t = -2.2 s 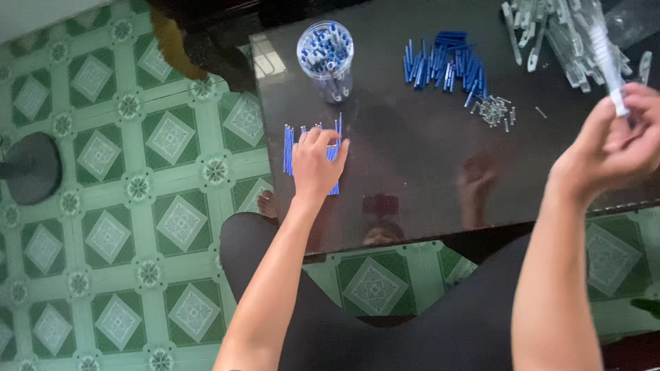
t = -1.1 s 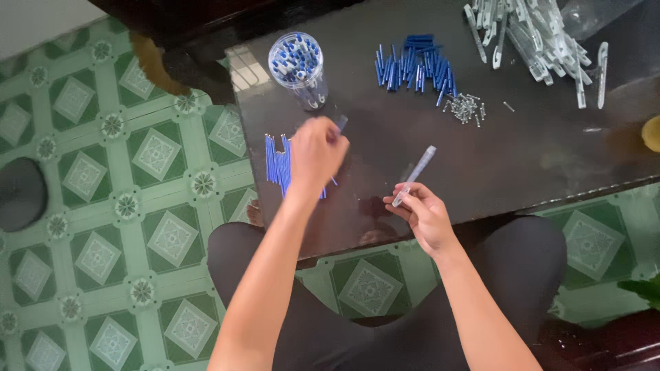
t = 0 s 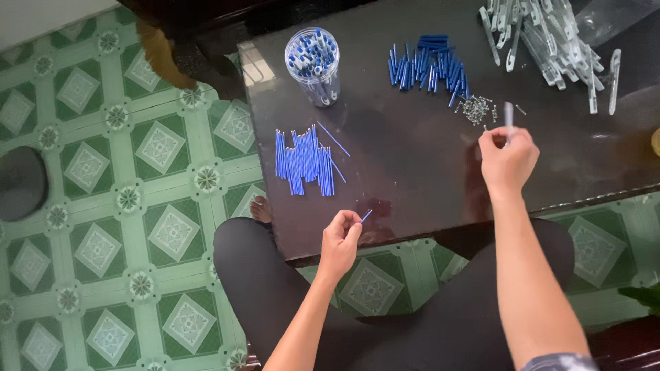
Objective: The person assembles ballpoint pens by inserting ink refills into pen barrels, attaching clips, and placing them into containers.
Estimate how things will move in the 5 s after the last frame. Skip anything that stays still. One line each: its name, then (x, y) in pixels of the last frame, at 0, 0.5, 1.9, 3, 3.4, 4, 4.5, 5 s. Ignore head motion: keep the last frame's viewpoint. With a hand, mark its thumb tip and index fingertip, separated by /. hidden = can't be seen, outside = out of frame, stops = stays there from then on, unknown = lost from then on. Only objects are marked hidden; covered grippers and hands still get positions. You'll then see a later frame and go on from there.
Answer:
clear pen barrel: (508, 122) (417, 205) (409, 208) (339, 207) (323, 203) (326, 184) (331, 182) (337, 185)
blue ink refill: (364, 218) (377, 232) (373, 234) hidden hidden hidden hidden hidden
blue pen plunger: hidden hidden hidden hidden (451, 105) (356, 236) stops
left hand: (357, 227)/(362, 225) (370, 241)/(373, 238) (368, 242)/(369, 240) (342, 224)/(349, 220) (326, 216)/(336, 212) (328, 196)/(335, 193) (334, 195)/(340, 192) (340, 196)/(345, 193)
right hand: (489, 132)/(491, 136) (389, 220)/(385, 215) (407, 206)/(396, 199) (457, 101)/(458, 109) (450, 115)/(449, 125) (363, 246)/(357, 236) (365, 250)/(359, 241) (364, 251)/(360, 242)

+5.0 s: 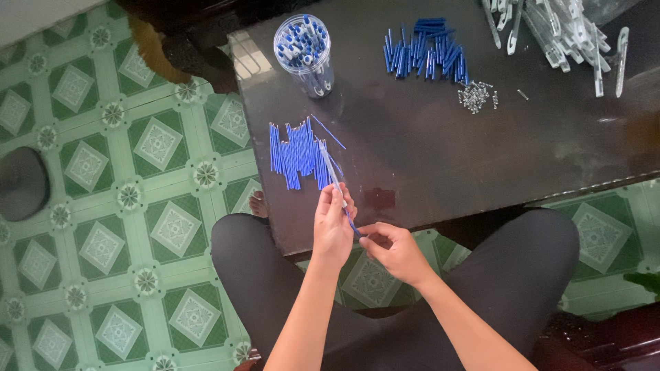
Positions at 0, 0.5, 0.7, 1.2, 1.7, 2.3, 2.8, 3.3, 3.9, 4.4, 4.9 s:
clear pen barrel: (333, 177) (330, 179) (326, 177) (328, 179) (342, 188) (349, 201) (353, 202) (347, 195) (349, 195) (340, 170) (258, 32)
blue pen plunger: (354, 227) (358, 222) (357, 221) (359, 221) (370, 218) (374, 226) hidden hidden hidden hidden hidden
left hand: (336, 189)/(342, 186) (336, 193)/(341, 186) (332, 192)/(337, 186) (334, 193)/(339, 188) (352, 200)/(353, 196) (361, 211)/(356, 213) (367, 214)/(366, 213) (367, 215)/(363, 201) (369, 217)/(366, 205) (346, 198)/(353, 191) (243, 27)/(252, 23)
right hand: (363, 243)/(359, 235) (365, 239)/(362, 228) (365, 237)/(363, 227) (365, 237)/(364, 227) (373, 225)/(374, 216) (366, 229)/(372, 232) (370, 227)/(378, 229) (377, 223)/(378, 221) (376, 221)/(384, 222) (370, 229)/(377, 219) (382, 216)/(381, 221)

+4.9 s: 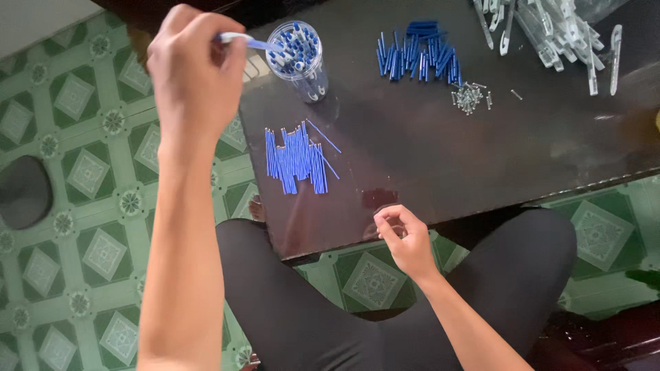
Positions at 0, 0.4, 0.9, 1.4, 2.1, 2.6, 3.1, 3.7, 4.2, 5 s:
clear pen barrel: (247, 41) (279, 19) hidden hidden hidden hidden hidden hidden hidden hidden
clear pen barrel: hidden hidden hidden (598, 61) (490, 122) (486, 117) (484, 113) (406, 190) (400, 194) (408, 191)
blue ink refill: hidden hidden hidden hidden (330, 153) (362, 194) (362, 193) (370, 197) stops
left hand: (232, 37)/(241, 32) (277, 20)/(282, 23) (301, 42)/(290, 53) (324, 151)/(311, 166) (327, 162)/(328, 164) (358, 202)/(360, 201) (358, 203)/(359, 202) stops
right hand: (378, 219)/(377, 224) (535, 65)/(528, 61) (577, 38)/(581, 37) (645, 91)/(634, 102) (467, 122)/(474, 119) (470, 118)/(472, 118) (470, 111)/(475, 106) (383, 186)/(384, 180) (376, 189)/(377, 184) (383, 188)/(383, 182)

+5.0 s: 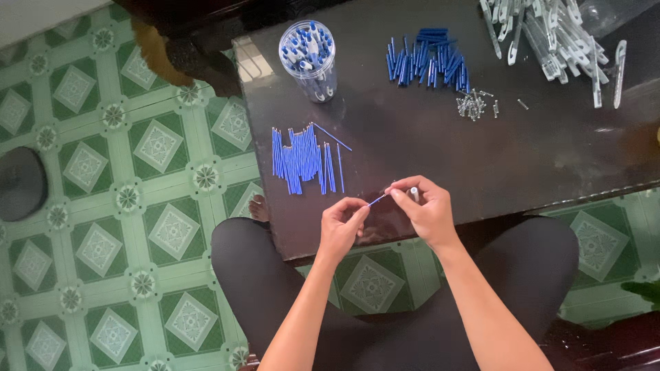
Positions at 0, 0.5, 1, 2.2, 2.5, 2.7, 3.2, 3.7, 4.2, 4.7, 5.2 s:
clear pen barrel: (415, 195) (401, 206) (423, 169) (363, 184) (353, 192) (342, 190) (309, 178) (301, 188) (314, 194) (311, 194) (321, 197)
blue pen plunger: hidden hidden hidden hidden hidden hidden hidden hidden hidden (443, 60) (358, 228)
left hand: (366, 209)/(368, 207) (364, 208)/(365, 208) (363, 208)/(364, 208) (349, 200)/(359, 196) (345, 201)/(357, 199) (342, 204)/(348, 203) (316, 188)/(319, 185) (308, 193)/(311, 190) (321, 201)/(323, 198) (319, 200)/(322, 197) (329, 201)/(332, 205)
right hand: (390, 191)/(389, 185) (390, 192)/(380, 194) (414, 179)/(418, 164) (366, 189)/(366, 182) (444, 78)/(456, 77) (447, 84)/(456, 87) (400, 161)/(403, 165) (376, 222)/(368, 216) (449, 79)/(450, 83) (446, 68)/(449, 70) (365, 234)/(360, 232)

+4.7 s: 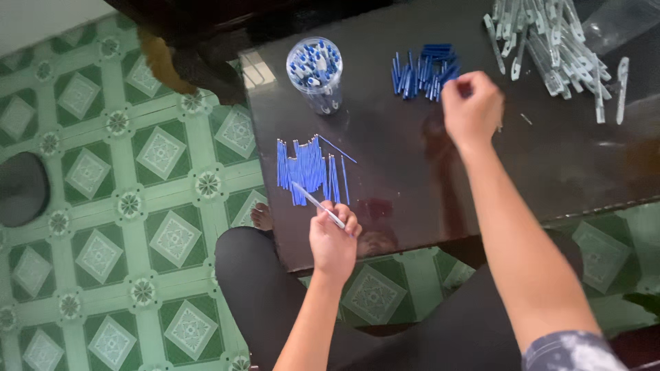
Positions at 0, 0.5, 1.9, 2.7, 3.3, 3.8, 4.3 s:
clear pen barrel: (319, 206) (329, 209) (359, 218) (282, 49) (289, 39) (294, 31) (293, 28)
clear pen barrel: (599, 99) (599, 99) (599, 99) (599, 99) (598, 91) (576, 123) hidden
blue pen plunger: (452, 75) (365, 241) (380, 239) (270, 41) (275, 23) (279, 7) (281, 10)
left hand: (326, 212)/(329, 209) (337, 214)/(339, 218) (376, 230)/(375, 224) (288, 52)/(291, 53) (315, 28)/(312, 28) (292, 17)/(289, 10) (283, 16)/(287, 10)
right hand: (455, 83)/(457, 86) (372, 247)/(368, 245) (383, 242)/(383, 233) (393, 228)/(386, 228) (591, 92)/(602, 90) (563, 139)/(560, 141) outside

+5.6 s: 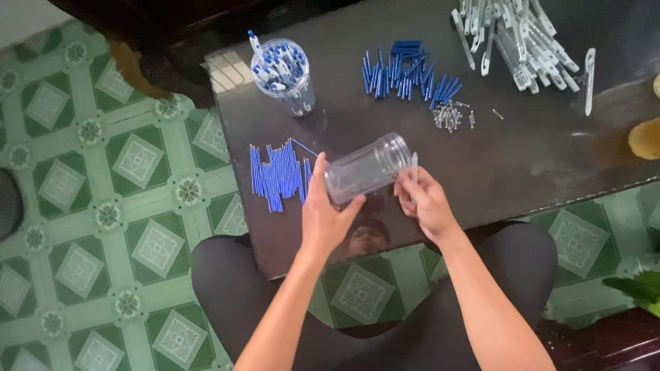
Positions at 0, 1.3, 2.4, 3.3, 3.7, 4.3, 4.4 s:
clear pen barrel: (415, 175) (454, 155) (365, 206) (309, 254) (319, 260) (311, 231) (327, 233)
blue ink refill: (306, 148) (306, 148) (306, 148) (317, 153) (318, 154) (332, 215) (344, 222)
empty clear plastic jar: (367, 168) (220, 189) (241, 106) stops
left hand: (361, 199)/(319, 151) (277, 181)/(245, 173) (361, 233)/(353, 218) (300, 230)/(315, 238) (314, 242)/(327, 240) (331, 220)/(332, 214) (352, 229)/(354, 226)
right hand: (403, 174)/(396, 184) (431, 158)/(426, 155) (378, 220)/(374, 212) (330, 168)/(337, 172) (329, 169)/(335, 163) (341, 227)/(339, 224) (354, 241)/(353, 238)

